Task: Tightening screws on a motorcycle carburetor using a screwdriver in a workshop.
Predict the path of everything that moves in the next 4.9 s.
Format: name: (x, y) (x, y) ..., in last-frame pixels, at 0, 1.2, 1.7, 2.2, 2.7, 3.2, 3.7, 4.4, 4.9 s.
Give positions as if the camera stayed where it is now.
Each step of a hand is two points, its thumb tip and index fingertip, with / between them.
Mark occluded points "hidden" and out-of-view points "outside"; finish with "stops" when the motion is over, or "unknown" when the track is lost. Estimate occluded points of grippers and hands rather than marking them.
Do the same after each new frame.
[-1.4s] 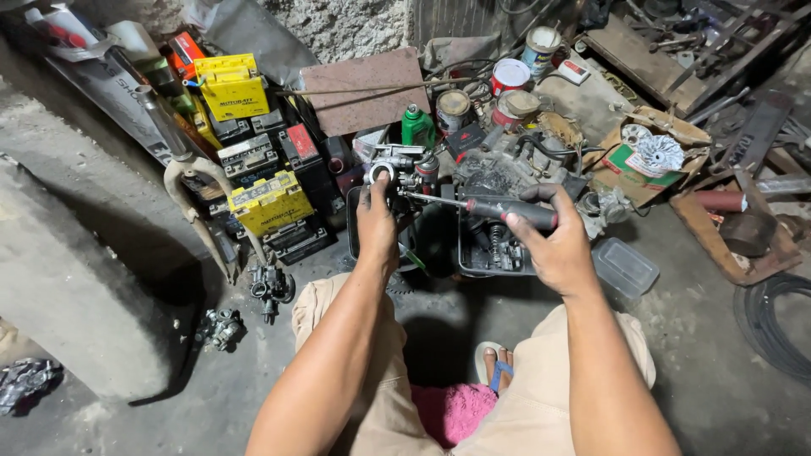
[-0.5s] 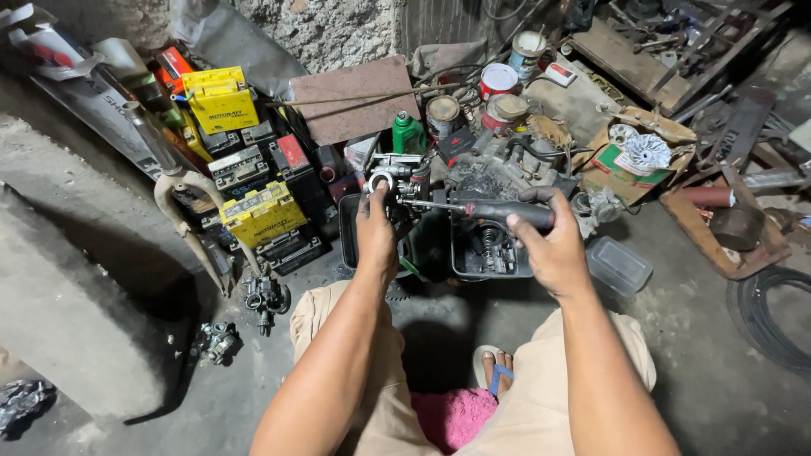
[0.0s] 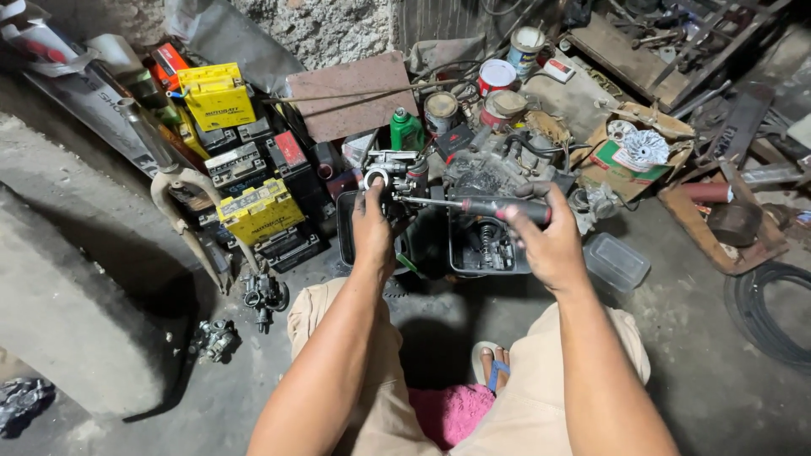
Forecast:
right hand: (508, 210)/(516, 195) (503, 215)/(516, 194) (509, 211)/(518, 192) (524, 202)/(520, 194) (512, 209)/(522, 196) (508, 212)/(526, 193) (531, 193)/(526, 196) (513, 190)/(511, 196) (522, 196)/(515, 199)

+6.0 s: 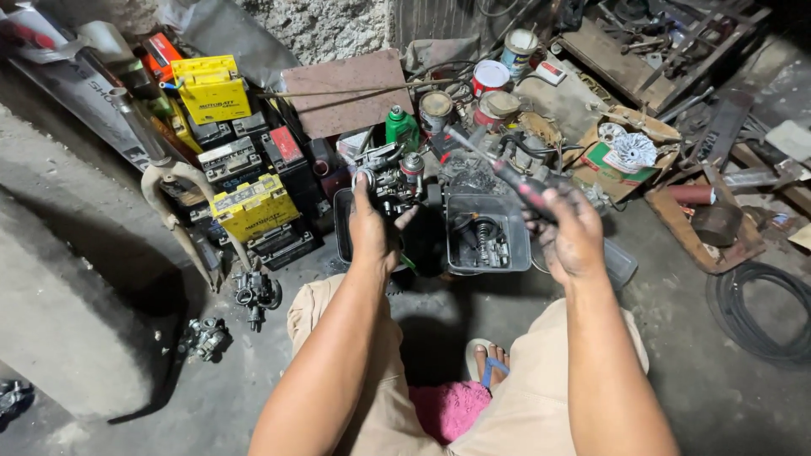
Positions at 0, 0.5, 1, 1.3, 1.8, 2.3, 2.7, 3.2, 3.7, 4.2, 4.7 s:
silver motorcycle carburetor: (387, 181) (392, 182) (399, 181) (400, 183) (401, 186) (409, 190) (419, 196) (424, 202) (435, 206) stops
black and red screwdriver: (509, 175) (471, 214) (460, 225) (455, 227) (455, 228) hidden hidden hidden hidden hidden hidden
left hand: (361, 170)/(369, 175) (365, 166)/(374, 174) (375, 167)/(380, 178) (382, 169)/(380, 183) (384, 172)/(378, 185) (399, 178)/(386, 190) (407, 189)/(386, 200) (418, 184)/(396, 202) (432, 191)/(411, 204) (440, 196)/(412, 205) (438, 194)/(415, 205)
right hand: (547, 189)/(550, 189) (465, 242)/(479, 226) (457, 246)/(473, 232) (454, 246)/(472, 233) (457, 235)/(471, 228) (435, 208)/(434, 197) (434, 216)/(430, 212) (437, 218)/(431, 211) (447, 228)/(443, 215) (446, 235)/(449, 224) (448, 238)/(450, 223)

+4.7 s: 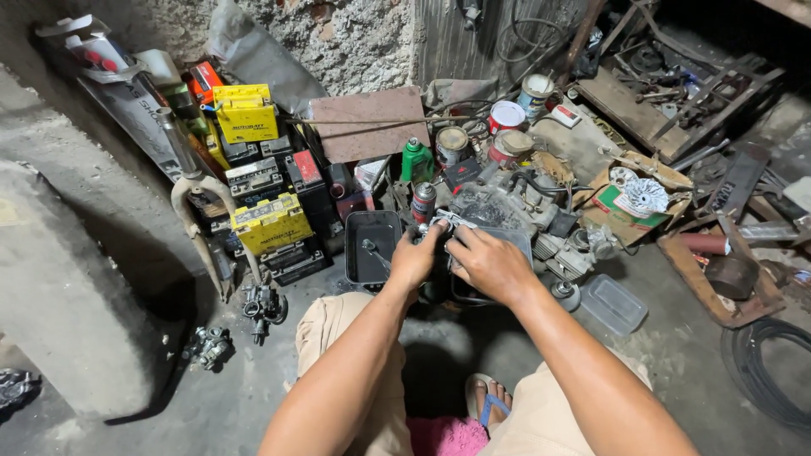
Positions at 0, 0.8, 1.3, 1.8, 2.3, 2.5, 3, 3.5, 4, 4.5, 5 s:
silver motorcycle carburetor: (444, 234) (444, 233) (439, 229) (438, 229) (428, 224) (430, 225) (436, 223) (420, 215) (381, 211) (350, 181) (352, 184)
left hand: (446, 222)/(423, 231) (441, 215)/(421, 229) (438, 212)/(419, 227) (424, 211)/(409, 226) (416, 206)/(406, 220) (420, 206)/(407, 222) (429, 216)/(413, 221) (420, 216)/(396, 217) (404, 222)/(342, 197) (372, 199)/(322, 189) (379, 212)/(324, 174)
right hand: (453, 264)/(455, 250) (450, 251)/(451, 241) (450, 251)/(454, 239) (470, 240)/(470, 232) (514, 239)/(520, 240) (514, 240)/(520, 243) (481, 223)/(488, 209) (434, 220)/(446, 189) (404, 217)/(408, 194) (461, 197)/(463, 206) (392, 188)/(397, 175)

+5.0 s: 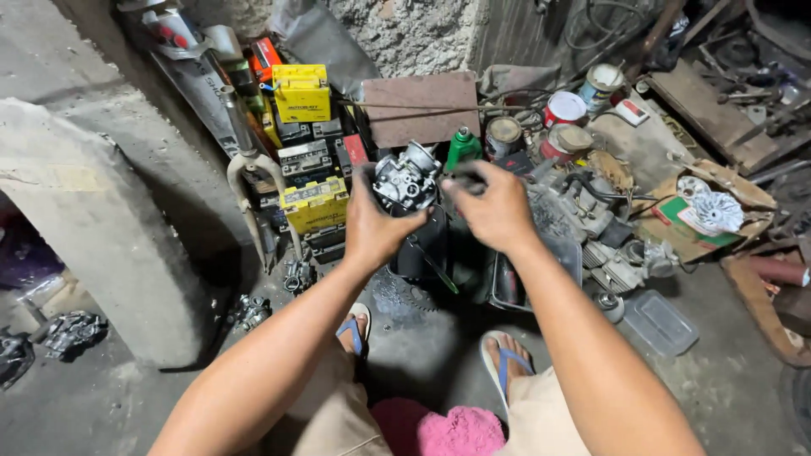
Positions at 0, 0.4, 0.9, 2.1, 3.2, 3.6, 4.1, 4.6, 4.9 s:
silver motorcycle carburetor: (405, 181) (400, 184) (394, 195) (403, 197) (410, 193) (415, 198) (402, 184) (392, 182) (386, 178)
greasy green toothbrush: (433, 263) (430, 258) (437, 260) (445, 192) (444, 187) (450, 190) (446, 193) (449, 186) (447, 186)
left hand: (430, 212)/(378, 168) (413, 218)/(368, 176) (411, 229)/(368, 186) (418, 235)/(380, 172) (418, 235)/(383, 154) (417, 244)/(396, 157) (425, 222)/(357, 143) (422, 207)/(349, 148) (418, 202)/(343, 154)
right hand: (446, 187)/(451, 174) (442, 276)/(451, 264) (448, 275)/(456, 270) (475, 219)/(470, 206) (470, 210)/(468, 199) (476, 215)/(473, 208) (473, 215)/(468, 205) (476, 208)/(474, 199) (476, 208)/(474, 199)

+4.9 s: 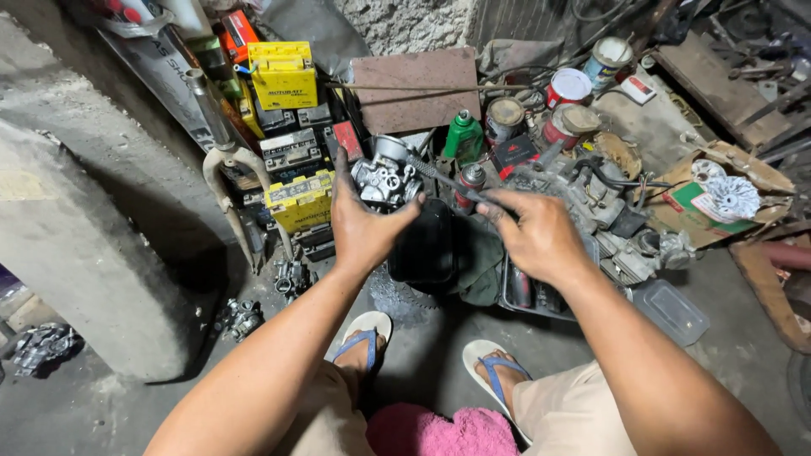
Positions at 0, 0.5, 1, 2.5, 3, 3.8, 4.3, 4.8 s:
silver motorcycle carburetor: (385, 176) (393, 180) (405, 185) (401, 188) (410, 191) (421, 199) stops
greasy green toothbrush: (459, 186) (463, 185) (458, 182) (458, 203) (463, 185) (462, 196) (469, 187) (473, 189)
left hand: (423, 203)/(335, 148) (430, 210)/(349, 154) (437, 221)/(361, 157) (428, 223)/(353, 147) (435, 232)/(366, 147) (436, 233)/(382, 143) (435, 232)/(379, 139) (440, 237)/(381, 143)
right hand: (489, 209)/(485, 198) (484, 204)/(482, 192) (488, 208)/(483, 197) (489, 224)/(485, 212) (495, 213)/(489, 201) (491, 226)/(488, 218) (497, 217)/(493, 207) (498, 212)/(496, 202)

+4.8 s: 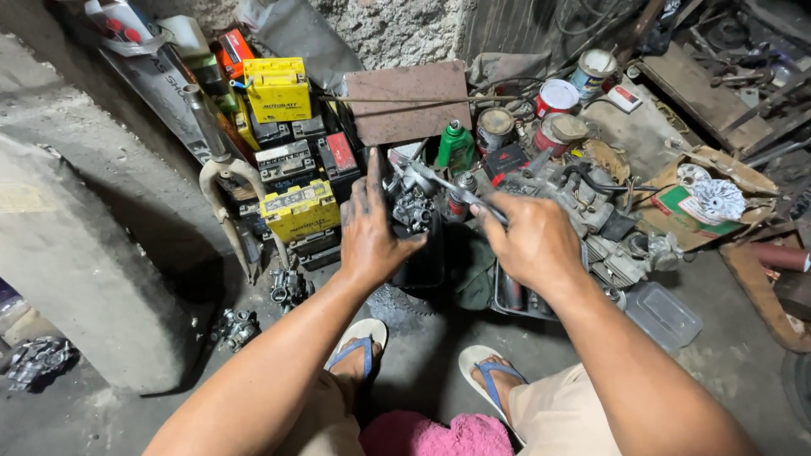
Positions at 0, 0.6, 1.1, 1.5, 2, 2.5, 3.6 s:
silver motorcycle carburetor: (412, 203) (423, 209) (424, 207) (422, 204) (402, 186) stops
left hand: (431, 241)/(370, 151) (431, 247)/(390, 156) (430, 248)/(403, 159) (429, 248)/(398, 155) (432, 224)/(341, 143) (441, 225)/(351, 144) (432, 226)/(350, 144)

